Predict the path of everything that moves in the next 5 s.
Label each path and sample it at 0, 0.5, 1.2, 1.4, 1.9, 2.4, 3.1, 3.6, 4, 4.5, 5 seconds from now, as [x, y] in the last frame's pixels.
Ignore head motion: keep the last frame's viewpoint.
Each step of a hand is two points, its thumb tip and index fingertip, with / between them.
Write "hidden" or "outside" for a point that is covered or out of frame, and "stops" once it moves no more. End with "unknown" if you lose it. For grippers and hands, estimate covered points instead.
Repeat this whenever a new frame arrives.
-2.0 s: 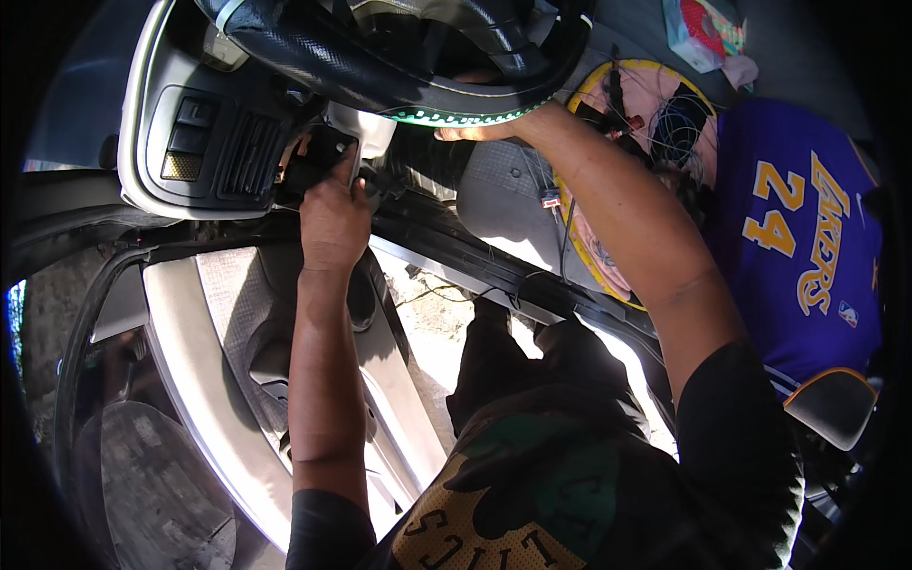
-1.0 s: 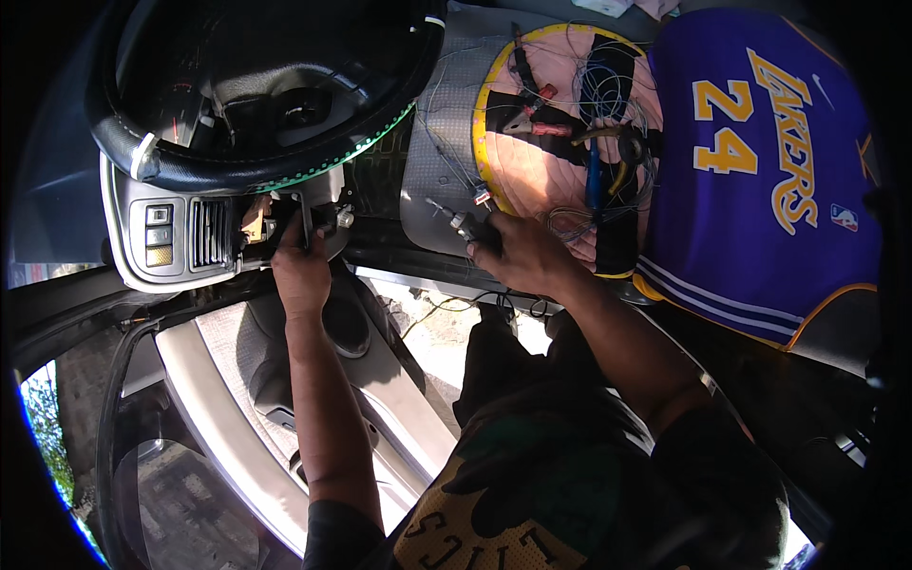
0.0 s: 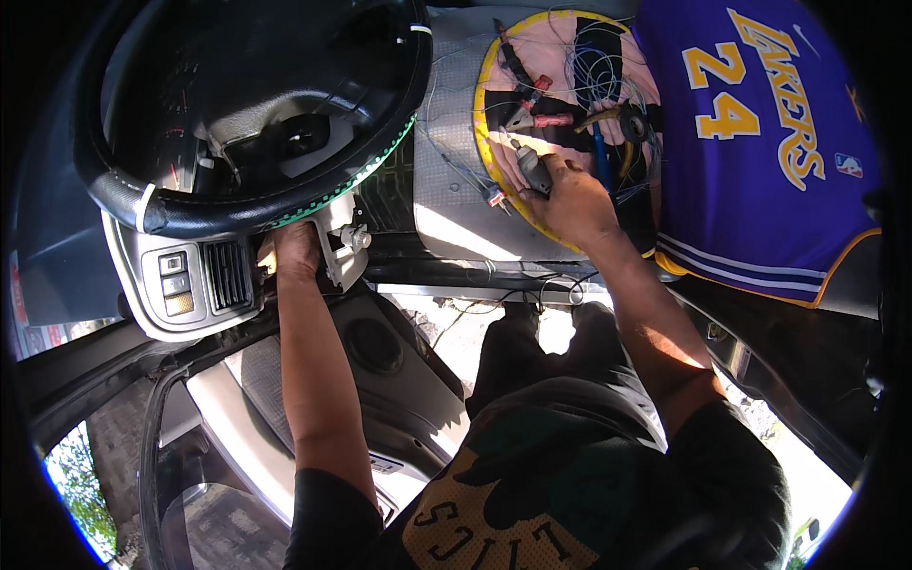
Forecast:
grey corded rotary tool: [536, 172] [542, 170] [563, 168] [546, 164] [560, 193] stops
left hand: [309, 195]/[301, 183] [307, 178]/[302, 164] [324, 198]/[312, 181] [320, 197]/[319, 183] [299, 199]/[312, 194] [303, 186]/[315, 180] [299, 195]/[304, 187] [312, 201]/[303, 190] [305, 198]/[300, 187] [302, 191]/[308, 181] [298, 188]/[313, 180]
right hand: [529, 193]/[551, 160] [533, 187]/[556, 150] [560, 187]/[567, 144] [549, 182]/[553, 139] [347, 195]/[339, 190] [339, 185]/[338, 183] [323, 204]/[321, 194] [343, 187]/[337, 175] [343, 192]/[341, 183] [342, 193]/[337, 184] [347, 181]/[336, 171]

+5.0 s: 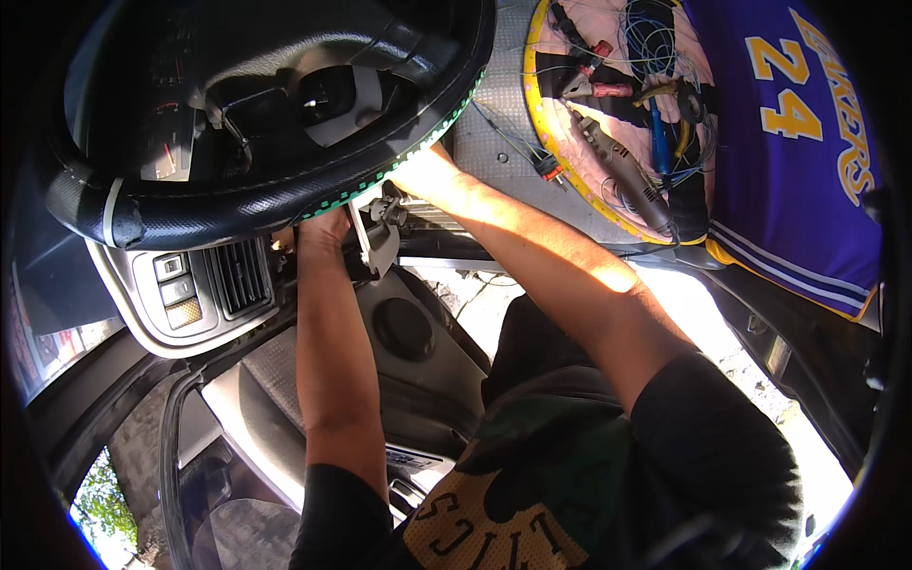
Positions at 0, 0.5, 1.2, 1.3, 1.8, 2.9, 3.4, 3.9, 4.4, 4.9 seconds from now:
left hand: [319, 156]/[335, 147] [327, 162]/[333, 150] [331, 162]/[329, 150] [327, 163]/[327, 149] [332, 156]/[333, 144] [330, 152]/[340, 139] [336, 157]/[329, 144] [332, 163]/[330, 149] [339, 150]/[332, 140] unknown
right hand: [379, 147]/[366, 137] [375, 175]/[371, 162] [365, 154]/[360, 144] [376, 151]/[370, 144] [369, 157]/[364, 141] [374, 151]/[372, 146] [372, 147]/[367, 146] [367, 152]/[362, 144] [377, 136]/[372, 129] [372, 148]/[368, 138]

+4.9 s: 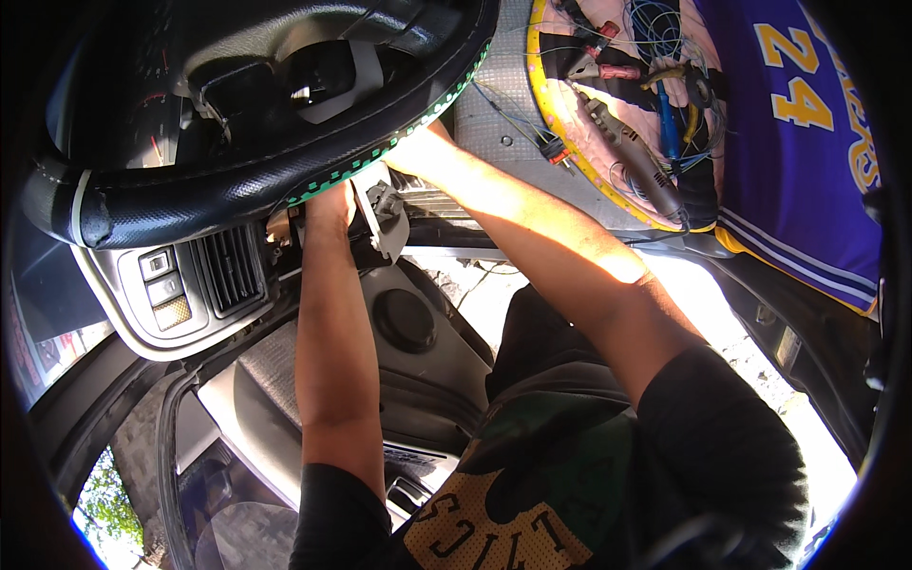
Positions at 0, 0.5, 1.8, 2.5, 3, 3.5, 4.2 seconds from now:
small red and black switch with thin wires: [553, 148] [553, 148] [553, 148] [553, 148] [553, 148] [464, 133] hidden
right hand: [370, 131]/[366, 121] [378, 131]/[371, 120] [352, 126]/[349, 131] [385, 151]/[372, 144] [393, 159]/[384, 139] [450, 140]/[455, 147] [380, 117]/[379, 107]

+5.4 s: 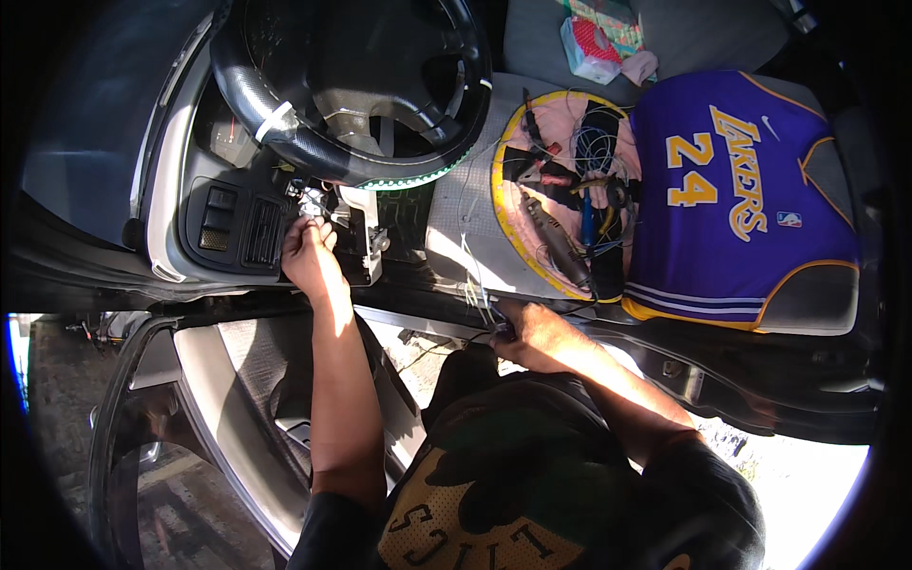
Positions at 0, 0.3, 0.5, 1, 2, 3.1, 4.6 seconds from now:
small red and black switch with thin wires: [503, 328] [530, 323] [498, 370] [314, 311] hidden hidden hidden
left hand: [313, 223]/[311, 217] [516, 365]/[513, 302] [495, 365]/[466, 328] [316, 309]/[308, 286] [334, 211]/[329, 196] [333, 199]/[332, 181] [347, 204]/[349, 191]
right hand: [497, 343]/[505, 325] [539, 342]/[515, 312] [555, 395]/[493, 337] [486, 295]/[471, 272] [448, 220]/[443, 208] [379, 186]/[380, 186] [462, 212]/[463, 206]

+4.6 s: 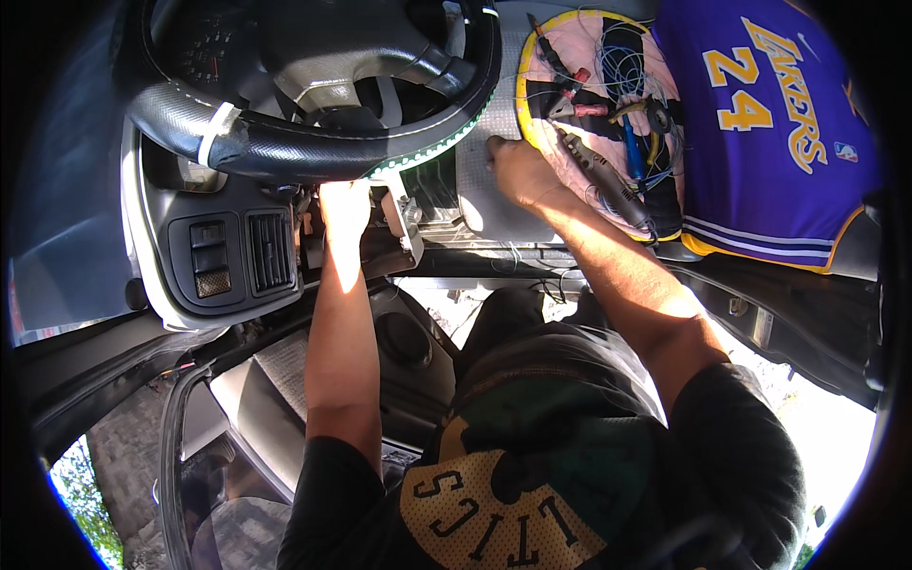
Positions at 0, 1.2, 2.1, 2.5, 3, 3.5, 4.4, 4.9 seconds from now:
left hand: [364, 178]/[363, 163] [365, 173]/[353, 150] [365, 166]/[355, 145] [362, 166]/[353, 148] [355, 167]/[347, 153] [359, 171]/[355, 157] [353, 168]/[348, 151] [357, 165]/[352, 149]
right hand: [496, 161]/[495, 155] [398, 139]/[395, 146] [411, 134]/[404, 139] [402, 138]/[394, 140] [400, 144]/[394, 140] [404, 144]/[400, 149] [403, 149]/[396, 146] [403, 164]/[400, 162]

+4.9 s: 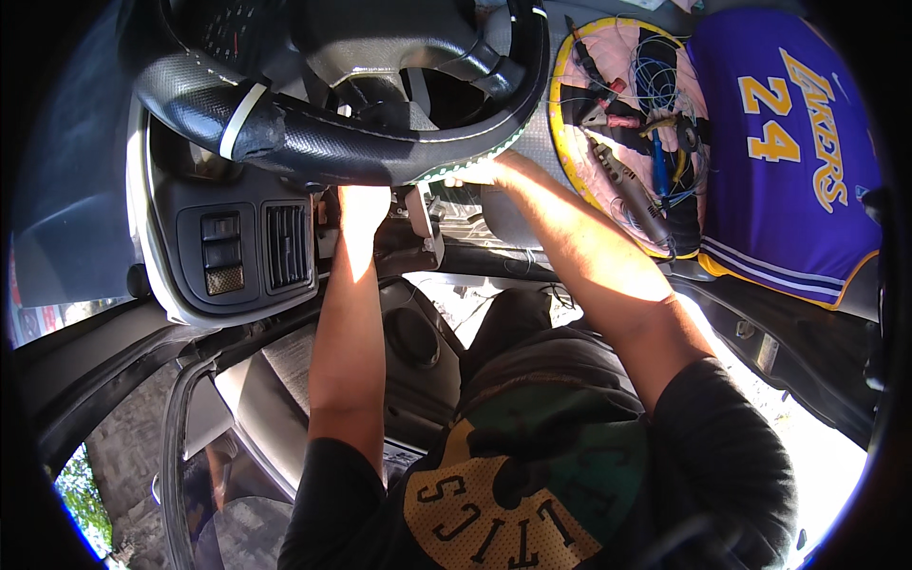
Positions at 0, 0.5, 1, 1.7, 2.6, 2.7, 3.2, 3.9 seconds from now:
right hand: [428, 159]/[425, 157] [430, 161]/[427, 162] [428, 117]/[415, 124] [425, 118]/[417, 127] [425, 142]/[416, 143] [427, 140]/[418, 140] [429, 136]/[422, 139] [425, 129]/[419, 133]

